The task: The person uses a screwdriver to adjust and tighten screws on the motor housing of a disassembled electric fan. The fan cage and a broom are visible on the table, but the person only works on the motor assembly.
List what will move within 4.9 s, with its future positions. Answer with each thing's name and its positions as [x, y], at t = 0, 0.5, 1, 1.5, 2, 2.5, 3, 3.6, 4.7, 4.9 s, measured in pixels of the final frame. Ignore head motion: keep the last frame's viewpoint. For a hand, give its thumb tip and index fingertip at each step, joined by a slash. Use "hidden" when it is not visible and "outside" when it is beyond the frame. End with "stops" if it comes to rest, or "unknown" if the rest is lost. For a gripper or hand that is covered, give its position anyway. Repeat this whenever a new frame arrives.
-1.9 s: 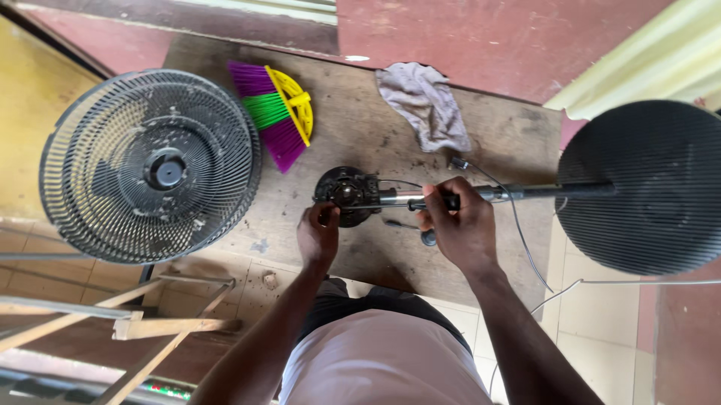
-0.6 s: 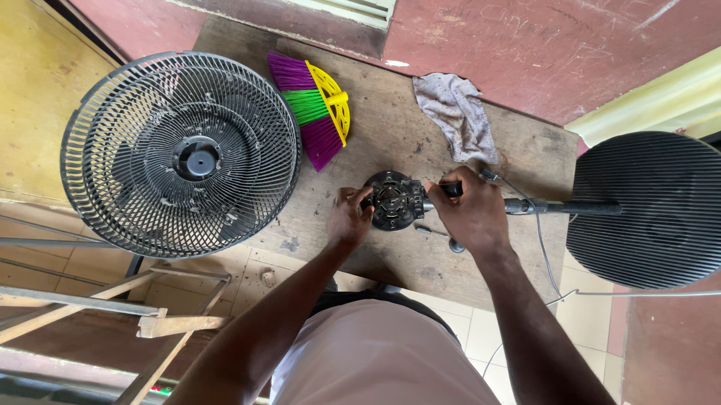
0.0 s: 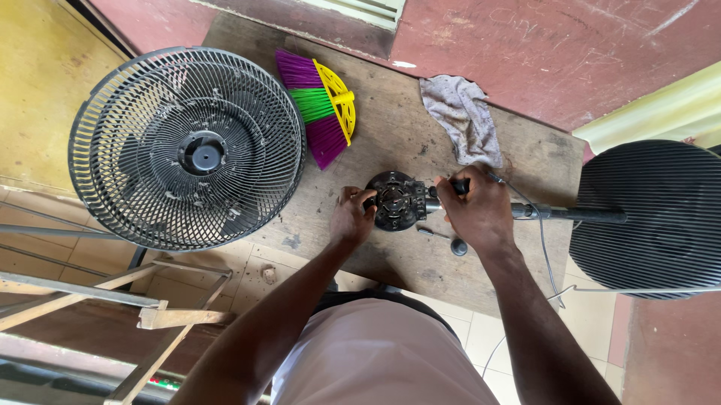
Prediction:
black-handled screwdriver: [440, 189] [438, 189] [421, 188] [425, 186] [429, 185] [424, 186] [419, 190] [414, 191] [420, 190] [428, 187]
right hand: [439, 181]/[451, 189] [434, 183]/[446, 192] [412, 179]/[431, 187] [419, 175]/[436, 184] [424, 176]/[440, 184] [403, 189]/[439, 196] [426, 199]/[408, 192] [408, 183]/[410, 174] [417, 195]/[419, 182] [430, 197]/[427, 183]

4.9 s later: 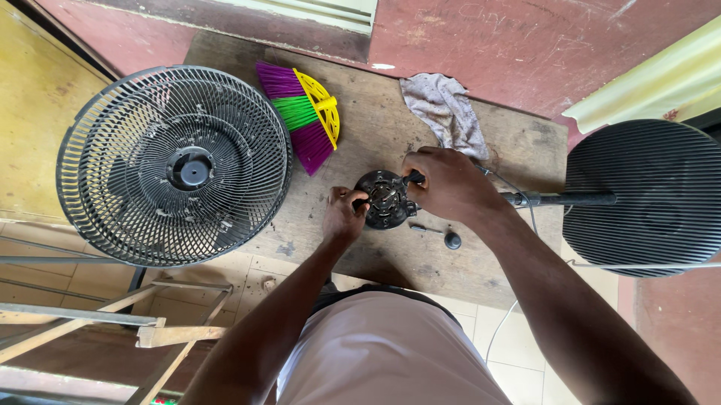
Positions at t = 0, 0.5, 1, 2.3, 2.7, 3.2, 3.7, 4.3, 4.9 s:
right hand: [412, 189]/[409, 176] [419, 192]/[412, 179] [418, 194]/[412, 181] [409, 193]/[409, 180] [394, 182]/[406, 175] [405, 187]/[414, 184] stops

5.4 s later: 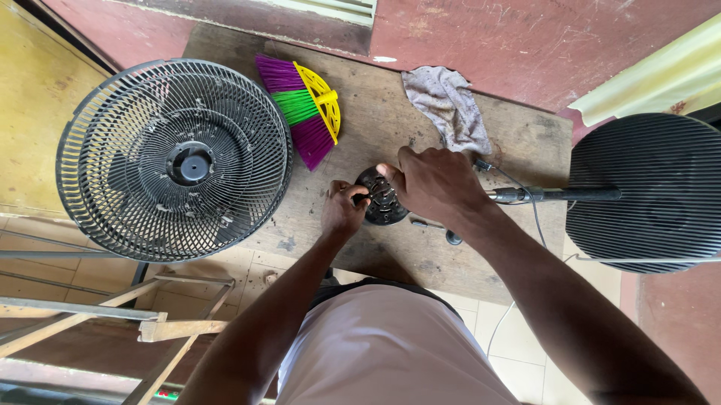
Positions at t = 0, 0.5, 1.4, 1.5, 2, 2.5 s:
right hand: [387, 177]/[408, 175] [398, 179]/[416, 174] [391, 182]/[408, 167] [381, 179]/[390, 176] [382, 185]/[390, 184] [393, 192]/[387, 185]

